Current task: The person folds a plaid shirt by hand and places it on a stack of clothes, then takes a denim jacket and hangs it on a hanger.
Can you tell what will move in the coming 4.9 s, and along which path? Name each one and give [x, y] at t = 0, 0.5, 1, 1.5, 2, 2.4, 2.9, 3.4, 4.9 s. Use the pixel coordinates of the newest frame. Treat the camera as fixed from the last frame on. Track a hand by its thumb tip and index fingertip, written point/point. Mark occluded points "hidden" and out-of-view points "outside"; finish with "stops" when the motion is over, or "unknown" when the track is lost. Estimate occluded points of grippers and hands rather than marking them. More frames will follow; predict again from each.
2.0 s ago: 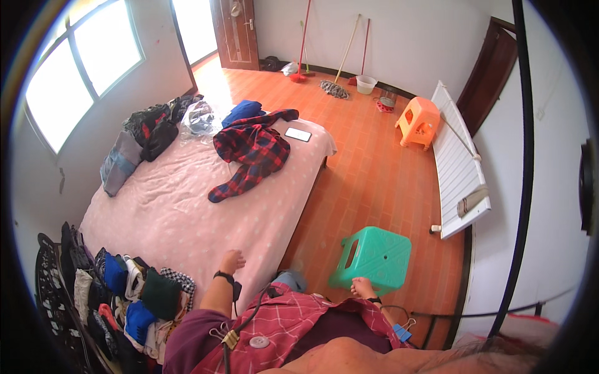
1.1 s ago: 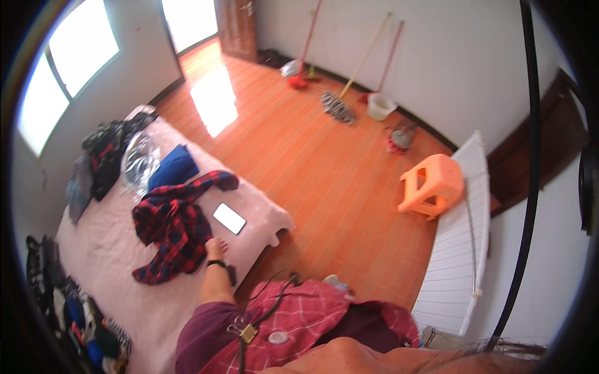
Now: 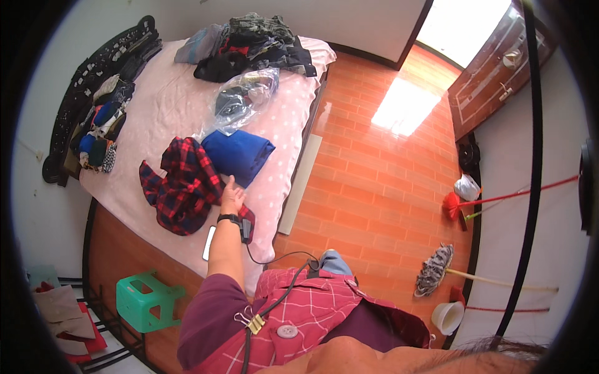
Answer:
folded blue garment: [239, 155] [238, 157] [241, 149] [279, 138] [259, 233] [269, 367] outside [108, 336] [102, 174]
left hand: [232, 175]/[232, 187] [223, 165]/[225, 175] [227, 165]/[227, 169] [272, 160]/[267, 162] [266, 261]/[252, 263] [285, 370]/[270, 367] outside [126, 349]/[122, 337] [82, 209]/[85, 208]
right hand: [384, 304]/[383, 302] [392, 198]/[390, 197] [370, 169]/[369, 170] [352, 137]/[351, 140] [326, 164]/[327, 164] [270, 251]/[272, 250] [190, 326]/[200, 329] [125, 319]/[134, 325] [113, 176]/[119, 175]

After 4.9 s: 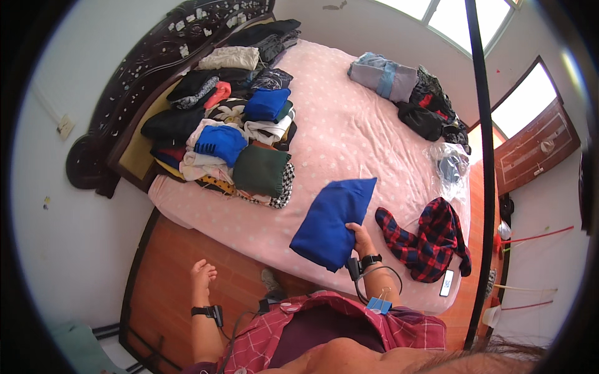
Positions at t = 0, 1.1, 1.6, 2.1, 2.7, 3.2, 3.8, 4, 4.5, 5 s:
folded blue garment: [333, 223] [308, 191] [322, 184] [311, 199] [316, 205] stops
red and navy plaid shirt: [431, 240] [431, 240] [431, 240] [431, 240] [431, 240] [430, 240] [366, 248] [384, 247] [481, 210] [412, 241]
left hand: [209, 265]/[205, 260] [236, 271]/[235, 270] [233, 265]/[234, 263] [230, 287]/[231, 285] [244, 258]/[245, 257] [297, 274]/[296, 271] [336, 235]/[344, 244] [356, 222]/[362, 241] [432, 175]/[434, 181] [340, 223]/[334, 226]
right hand: [346, 226]/[341, 222] [307, 207]/[307, 202] [318, 207]/[315, 195] [309, 215]/[309, 210] [384, 270]/[385, 279] [435, 261]/[430, 262] [371, 290]/[368, 285] [407, 275]/[406, 269] [479, 260]/[488, 255] [397, 290]/[405, 281]

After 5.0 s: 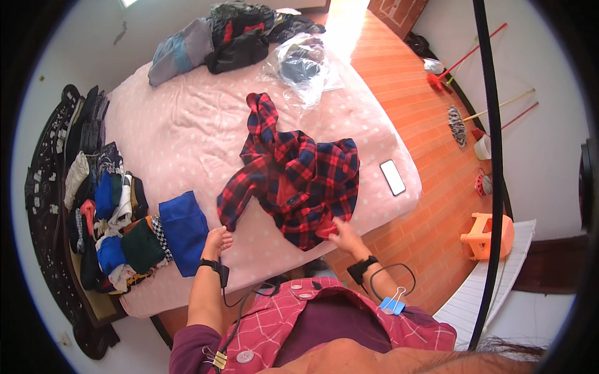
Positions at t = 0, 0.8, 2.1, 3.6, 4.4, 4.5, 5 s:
red and navy plaid shirt: [299, 182] [302, 169] [303, 202] [237, 223] [257, 179] [265, 175] [265, 206]
left hand: [225, 225]/[226, 228] [171, 215]/[166, 210] [256, 246]/[258, 237] [130, 193]/[128, 188] [132, 131]/[132, 135] [148, 117]/[148, 121] [233, 93]/[245, 102]
right hand: [330, 237]/[333, 221] [432, 166]/[429, 165] [369, 186]/[373, 177] [348, 231]/[343, 225] [392, 104]/[394, 108] [376, 102]/[378, 106] [249, 115]/[248, 79]

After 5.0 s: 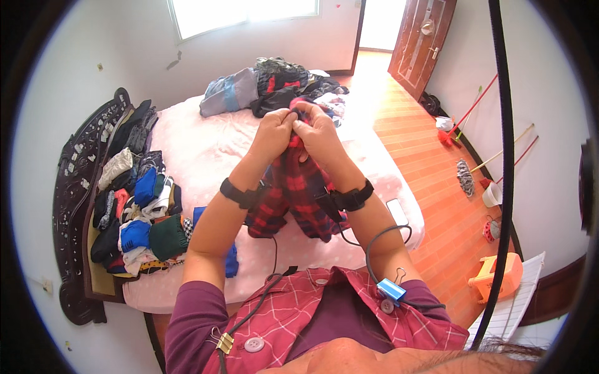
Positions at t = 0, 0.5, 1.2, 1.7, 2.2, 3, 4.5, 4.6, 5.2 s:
red and navy plaid shirt: [295, 187] [298, 198] [359, 196] [365, 209] [373, 223] [320, 196] [276, 131] [276, 136] [258, 85]
left hand: [291, 112]/[294, 120] [312, 148]/[322, 128] [305, 203]/[304, 202] [330, 233]/[331, 228] [312, 226]/[319, 229] [219, 179]/[225, 171] [125, 118]/[127, 120] [128, 120]/[130, 122] [115, 99]/[115, 102]
right hand: [298, 122]/[298, 108] [315, 149]/[316, 87] [400, 157]/[397, 136] [430, 162]/[433, 144] [442, 168]/[448, 152] [423, 165]/[423, 157] [319, 70]/[317, 62] [316, 78]/[313, 70] [329, 43]/[323, 33]

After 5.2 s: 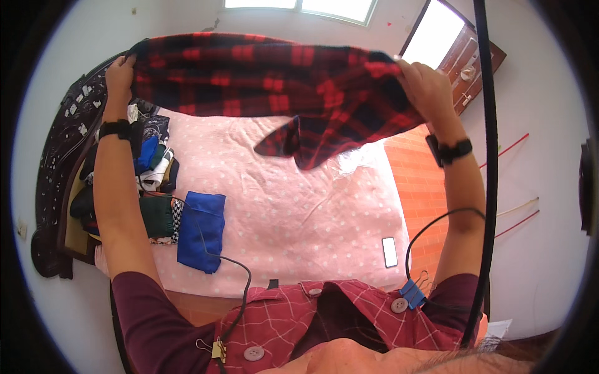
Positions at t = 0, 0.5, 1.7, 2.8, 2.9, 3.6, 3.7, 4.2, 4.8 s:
red and navy plaid shirt: [304, 93] [309, 225] [311, 217] [316, 204] [318, 206] [312, 212] [311, 213] [323, 201] [308, 209]
left hand: [134, 54]/[134, 57] [203, 233]/[202, 232] [267, 211]/[262, 211] [282, 157]/[276, 154] [286, 166]/[283, 154] [291, 178]/[279, 177] [291, 179]/[283, 179] [325, 172]/[323, 174] [289, 179]/[277, 178]
right hand: [399, 77]/[398, 65] [337, 287]/[335, 286] [355, 188]/[357, 186] [340, 181]/[344, 175] [342, 183]/[346, 177] [344, 186]/[347, 181] [342, 185]/[346, 181] [354, 179]/[357, 175] [325, 170]/[330, 164]

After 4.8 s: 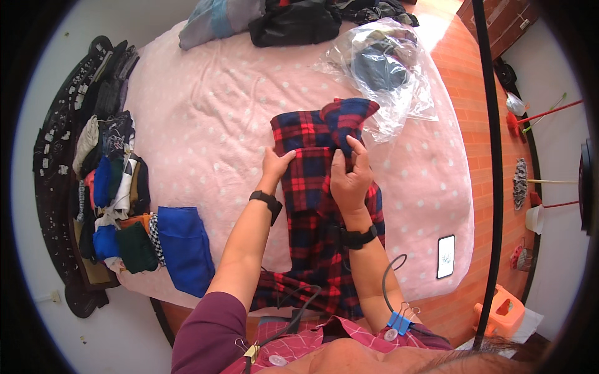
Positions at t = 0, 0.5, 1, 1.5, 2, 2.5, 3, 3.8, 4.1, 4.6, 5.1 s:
red and navy plaid shirt: [321, 210] [320, 198] [317, 206] [316, 203] [317, 207] [321, 214] [319, 228] [330, 223] [329, 219] [337, 267] [367, 269]
left hand: [292, 149]/[277, 147] [256, 153]/[254, 155] [262, 133]/[258, 134] [260, 129]/[253, 132] [278, 292]/[274, 275] [228, 300]/[222, 298] [208, 293]/[207, 288] [223, 295]/[215, 288] [212, 300]/[205, 291] [248, 343]/[236, 326] [390, 301]/[392, 296]
right hand: [340, 151]/[348, 137] [276, 184]/[275, 164] [327, 129]/[335, 114] [333, 118]/[343, 104] [321, 255]/[316, 237] [315, 299]/[311, 281] [323, 298]/[319, 295] [343, 296]/[349, 282] [328, 287]/[334, 269] [297, 288]/[305, 272] [356, 310]/[363, 285]

